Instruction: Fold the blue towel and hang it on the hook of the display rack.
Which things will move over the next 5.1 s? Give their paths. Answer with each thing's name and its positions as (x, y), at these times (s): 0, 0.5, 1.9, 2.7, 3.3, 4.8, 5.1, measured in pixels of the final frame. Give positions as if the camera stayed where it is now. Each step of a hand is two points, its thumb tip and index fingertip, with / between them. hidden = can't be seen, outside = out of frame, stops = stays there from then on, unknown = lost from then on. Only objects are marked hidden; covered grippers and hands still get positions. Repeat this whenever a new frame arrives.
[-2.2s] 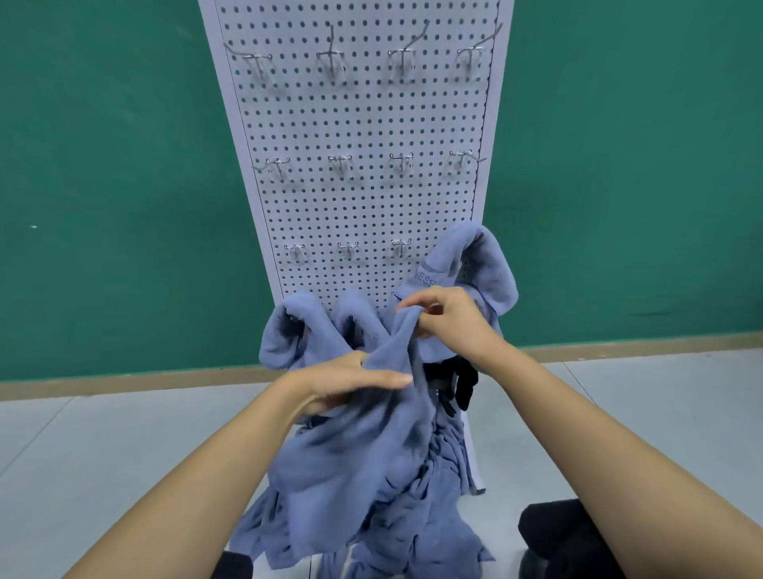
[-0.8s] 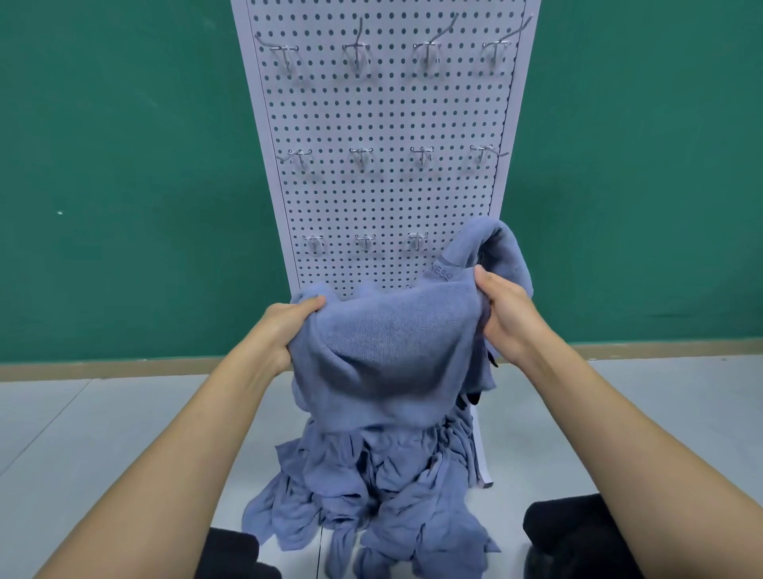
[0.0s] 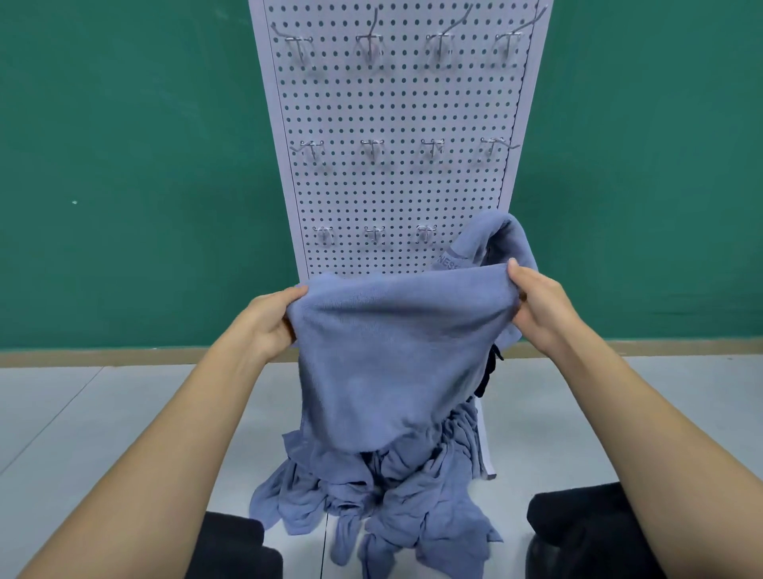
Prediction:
blue towel: (393, 352) (402, 355) (394, 375) (402, 377) (412, 379) (441, 306) (426, 292)
left hand: (310, 289)/(318, 291) (303, 294)/(301, 281) (350, 299)/(351, 308) (383, 297)/(391, 301) (393, 317)/(383, 336) (434, 325)/(406, 292) (428, 318)/(418, 296)
right hand: (508, 259)/(493, 262) (502, 277)/(507, 271) (426, 300)/(434, 300) (412, 335)/(409, 299) (419, 312)/(431, 317) (432, 261)/(453, 257) (460, 214)/(478, 225)

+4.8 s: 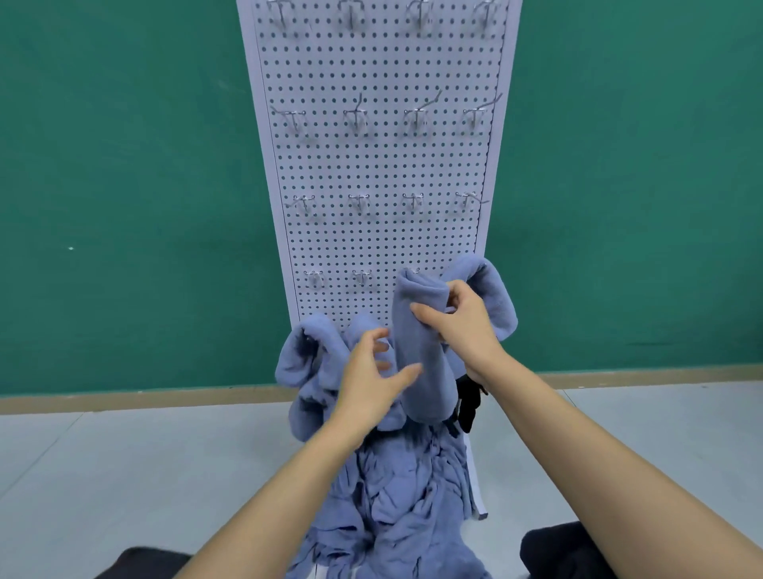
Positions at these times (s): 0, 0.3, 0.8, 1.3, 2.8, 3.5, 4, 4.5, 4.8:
blue towel: (423, 346) (409, 334) (373, 382) (410, 324) (416, 287) (417, 296) stops
blue towel: hidden hidden hidden hidden hidden hidden (348, 466) (373, 462) (396, 449)
left hand: (417, 364)/(391, 334) (412, 358)/(402, 338) (377, 365)/(374, 371) (413, 336)/(404, 336) (401, 318)/(385, 296) (339, 490)/(339, 490) (345, 474)/(337, 475) (366, 449)/(363, 454) (371, 376)/(377, 383)
right hand: (414, 306)/(432, 301) (436, 265)/(453, 274) (419, 357)/(426, 336) (440, 336)/(425, 311) (440, 316)/(450, 281) (394, 484)/(392, 468) (365, 489)/(363, 475) (388, 473)/(381, 453) (396, 416)/(394, 385)

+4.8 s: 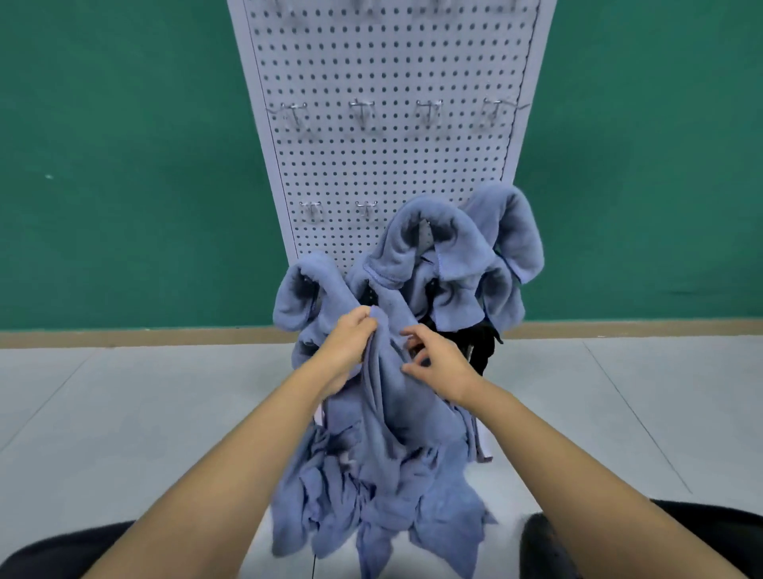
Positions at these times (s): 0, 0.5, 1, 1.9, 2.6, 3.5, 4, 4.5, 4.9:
blue towel: (399, 400) (378, 398) (372, 390) (388, 345) (391, 363) (396, 368) (390, 351) (370, 340) (378, 355)
left hand: (374, 321)/(380, 330) (382, 372)/(354, 349) (397, 349)/(392, 350) (344, 259)/(361, 263) (287, 269)/(302, 277) (298, 277)/(300, 280) (287, 298)/(293, 302) (251, 258)/(263, 260) (351, 276)/(357, 281)
right hand: (401, 365)/(399, 332) (409, 323)/(412, 323) (400, 280)/(397, 279) (441, 249)/(435, 276) (493, 264)/(476, 267) (500, 279)/(512, 280) (500, 299)/(494, 292) (496, 257)/(486, 256) (397, 279)/(404, 282)

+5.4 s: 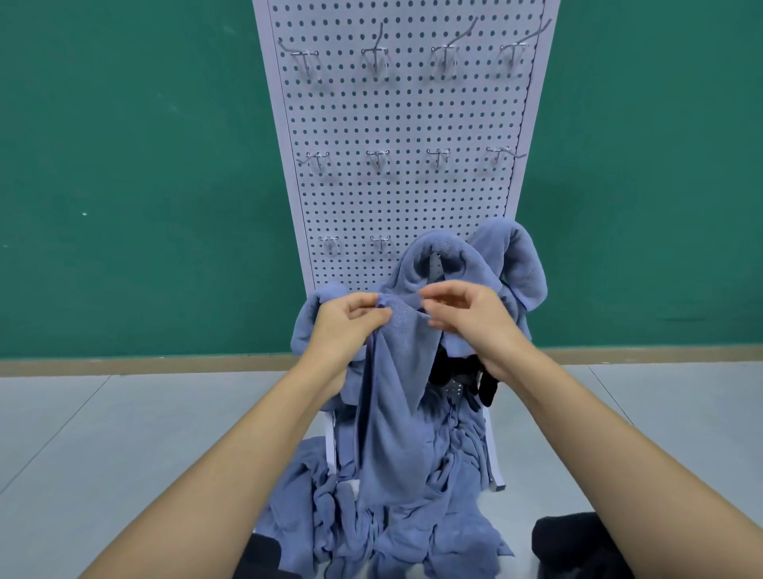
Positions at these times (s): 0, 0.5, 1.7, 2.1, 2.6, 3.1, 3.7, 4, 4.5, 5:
blue towel: (397, 400) (404, 385) (401, 369) (435, 391) (404, 300) (370, 361) (386, 300) (383, 228) (378, 254) (380, 262)
left hand: (389, 312)/(391, 304) (369, 306)/(372, 305) (395, 312)/(396, 291) (370, 309)/(370, 298) (426, 338)/(392, 308) (368, 337)/(366, 340) (382, 320)/(378, 305) (359, 232)/(359, 211) (354, 267)/(360, 253) (368, 288)/(350, 261)
right hand: (423, 306)/(417, 293) (416, 315)/(423, 315) (415, 325)/(416, 298) (435, 314)/(445, 308) (417, 238)/(442, 234) (394, 342)/(404, 302) (413, 289)/(400, 275) (403, 226)/(421, 233) (401, 264)/(399, 256) (389, 288)/(407, 259)

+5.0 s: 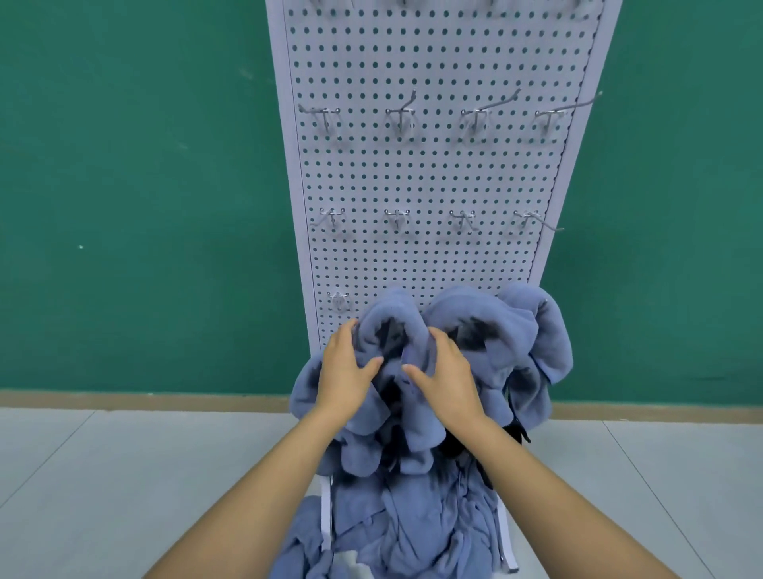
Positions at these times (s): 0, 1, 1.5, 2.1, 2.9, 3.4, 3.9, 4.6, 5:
blue towel: hidden outside (290, 576) (386, 517) (416, 511) outside (441, 511) (427, 481) (436, 494)
left hand: (380, 357)/(360, 325) (260, 572)/(260, 563) (284, 555)/(269, 560) (375, 431)/(369, 414) (432, 461)/(418, 430) (471, 532)/(466, 506) (387, 407)/(419, 407) (350, 393)/(354, 396) (331, 398)/(342, 393)
right hand: (404, 362)/(424, 328) (315, 557)/(321, 539) (317, 533)/(316, 543) (400, 408)/(406, 428) (463, 430)/(464, 445) (464, 410)/(452, 409) (476, 420)/(485, 442) (524, 384)/(510, 401) (557, 390)/(538, 387)

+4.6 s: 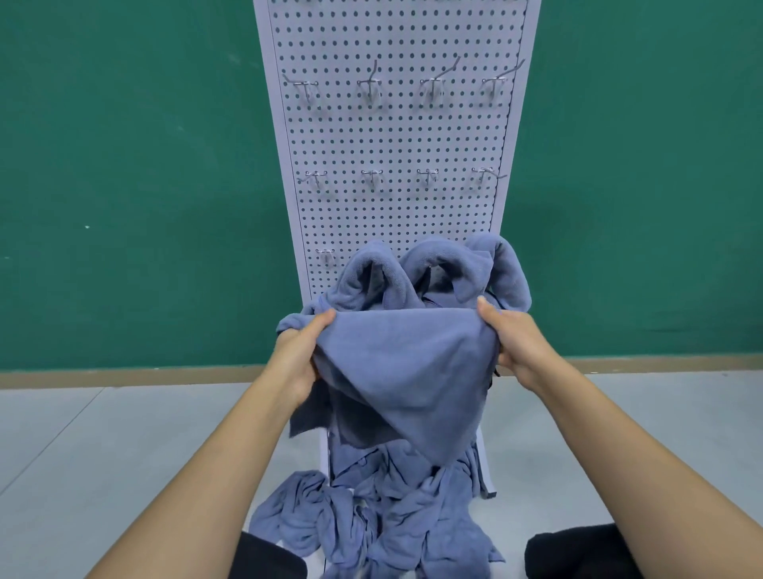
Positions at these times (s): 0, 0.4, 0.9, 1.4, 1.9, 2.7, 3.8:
blue towel: (399, 376) (407, 386) (405, 380) (400, 391) (398, 375) (401, 414) (413, 424)
left hand: (335, 310)/(339, 315) (320, 315)/(329, 313) (308, 336)/(309, 310) (314, 344)/(313, 321) (291, 319)/(303, 326) (405, 335)/(407, 327) (393, 355)/(384, 364)
right hand: (475, 296)/(465, 312) (502, 301)/(488, 302) (497, 317)/(506, 309) (492, 337)/(488, 319) (502, 310)/(503, 323) (410, 329)/(396, 324) (423, 353)/(433, 356)

